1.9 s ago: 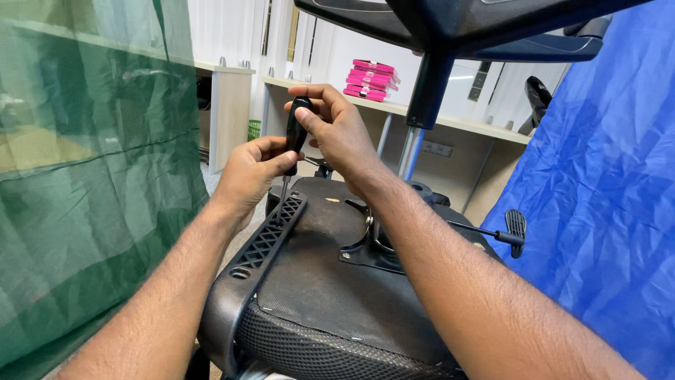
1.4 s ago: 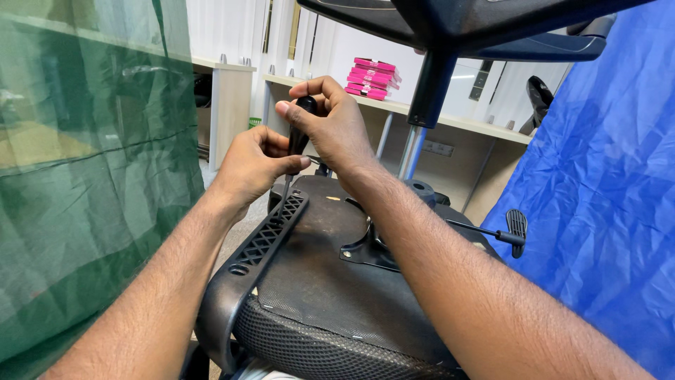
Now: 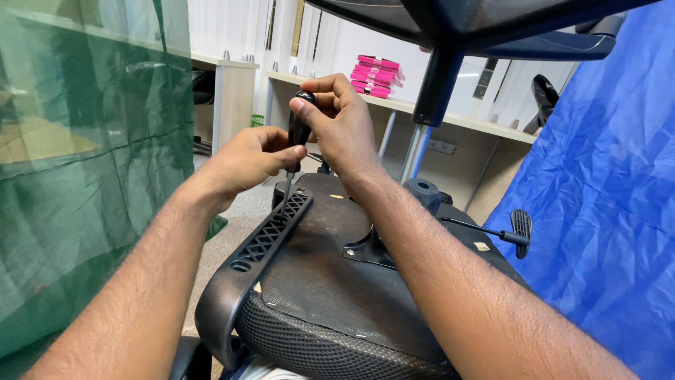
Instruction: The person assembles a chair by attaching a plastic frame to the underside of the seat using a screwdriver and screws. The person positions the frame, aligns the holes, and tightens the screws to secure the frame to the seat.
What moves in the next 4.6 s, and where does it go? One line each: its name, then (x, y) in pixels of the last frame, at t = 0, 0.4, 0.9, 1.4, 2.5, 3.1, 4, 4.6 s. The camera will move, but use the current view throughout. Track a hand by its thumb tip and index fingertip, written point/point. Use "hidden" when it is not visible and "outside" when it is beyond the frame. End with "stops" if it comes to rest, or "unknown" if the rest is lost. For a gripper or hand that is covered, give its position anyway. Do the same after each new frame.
right hand: (298, 103)/(305, 89) (302, 98)/(299, 85) (301, 96)/(307, 86) (294, 96)/(302, 87) (296, 104)/(305, 86) (309, 107)/(302, 83) (319, 112)/(317, 84) (305, 109)/(309, 88)

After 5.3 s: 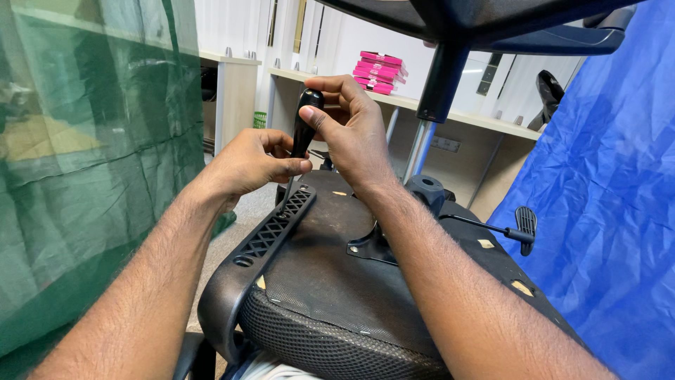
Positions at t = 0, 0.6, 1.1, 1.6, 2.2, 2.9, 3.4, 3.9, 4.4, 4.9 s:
left hand: (311, 166)/(303, 160) (309, 164)/(303, 161) (300, 153)/(308, 150) (306, 163)/(298, 160) (300, 159)/(304, 157) (299, 154)/(302, 152) (308, 162)/(298, 157) (295, 157)/(301, 153) (308, 164)/(291, 158) (294, 157)/(297, 154)
right hand: (306, 110)/(309, 88) (305, 106)/(305, 84) (308, 113)/(310, 80) (296, 113)/(303, 80) (308, 110)/(307, 76) (306, 112)/(305, 82) (296, 111)/(307, 84) (310, 111)/(304, 77) (290, 116)/(300, 81) (304, 111)/(298, 77)

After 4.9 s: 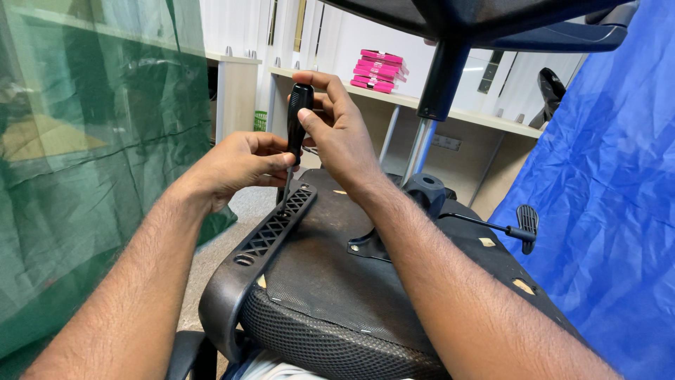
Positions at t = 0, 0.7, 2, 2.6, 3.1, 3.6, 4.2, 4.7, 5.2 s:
right hand: (303, 111)/(297, 76) (299, 114)/(301, 81) (291, 115)/(299, 79) (297, 109)/(296, 78) (291, 102)/(304, 80) (298, 104)/(297, 78) (290, 109)/(299, 84) (304, 104)/(300, 77) (299, 110)/(300, 83)

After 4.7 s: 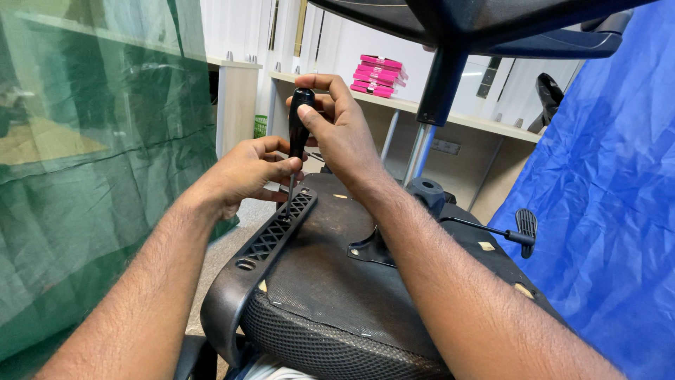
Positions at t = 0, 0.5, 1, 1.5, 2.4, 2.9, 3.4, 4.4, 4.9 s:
left hand: (300, 161)/(301, 163) (302, 162)/(301, 161) (300, 163)/(294, 163) (295, 159)/(303, 157) (298, 161)/(304, 158) (306, 172)/(294, 162) (300, 165)/(296, 160) (311, 169)/(293, 163) (296, 160)/(305, 160)
right hand: (305, 109)/(301, 82) (300, 114)/(301, 88) (290, 119)/(297, 82) (309, 115)/(310, 85) (312, 115)/(314, 86) (289, 121)/(299, 81) (301, 121)/(300, 81) (289, 119)/(300, 80) (310, 121)/(308, 82)

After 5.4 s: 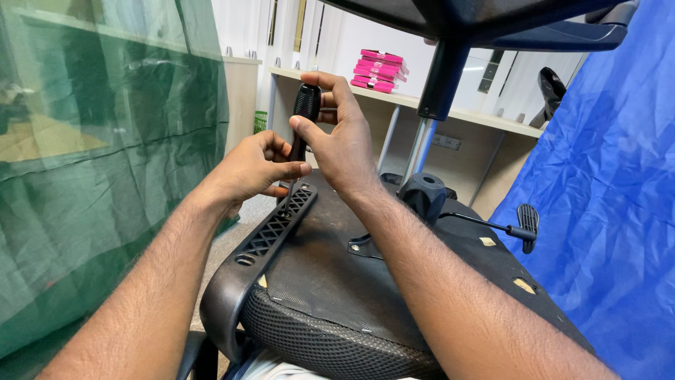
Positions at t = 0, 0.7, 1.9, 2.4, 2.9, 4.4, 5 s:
black-handled screwdriver: (299, 138) (297, 142) (335, 160) (328, 142) (307, 145) (288, 144) (294, 139)
left hand: (307, 166)/(294, 160) (311, 172)/(289, 163) (290, 237)/(267, 228) (294, 239)/(274, 231) (287, 208)/(279, 205) (291, 158)/(299, 152) (285, 153)/(291, 148)
right hand: (295, 120)/(304, 80) (287, 120)/(305, 86) (341, 134)/(350, 101) (335, 116)/(348, 85) (305, 117)/(315, 86) (285, 117)/(282, 85) (287, 106)/(291, 83)

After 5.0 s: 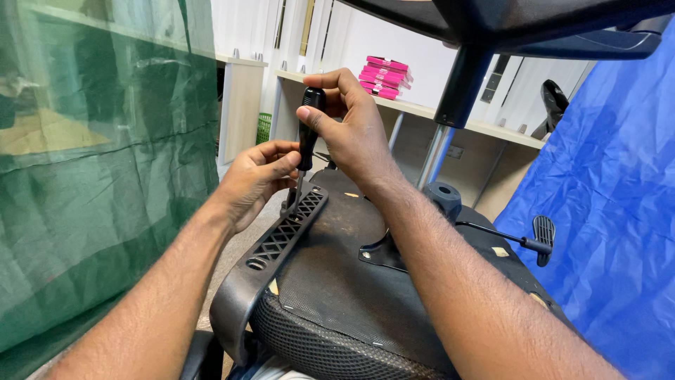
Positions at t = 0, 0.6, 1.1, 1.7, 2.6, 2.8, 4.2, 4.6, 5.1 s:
black-handled screwdriver: (307, 142) (313, 138) (312, 138) (308, 142) (319, 142) (312, 143) (335, 145) stops
left hand: (297, 157)/(302, 151) (309, 161)/(308, 155) (311, 156)/(315, 152) (320, 168)/(309, 157) (325, 163)/(326, 162) (317, 160)/(323, 161) (330, 166)/(338, 161) (337, 171)/(329, 165) (333, 165)/(329, 161)
right hand: (303, 110)/(307, 87) (304, 101)/(315, 73) (314, 109)/(310, 83) (304, 116)/(300, 87) (321, 111)/(327, 85) (316, 110)/(314, 83) (337, 116)/(341, 90) (330, 114)/(343, 91) (321, 114)/(338, 89)

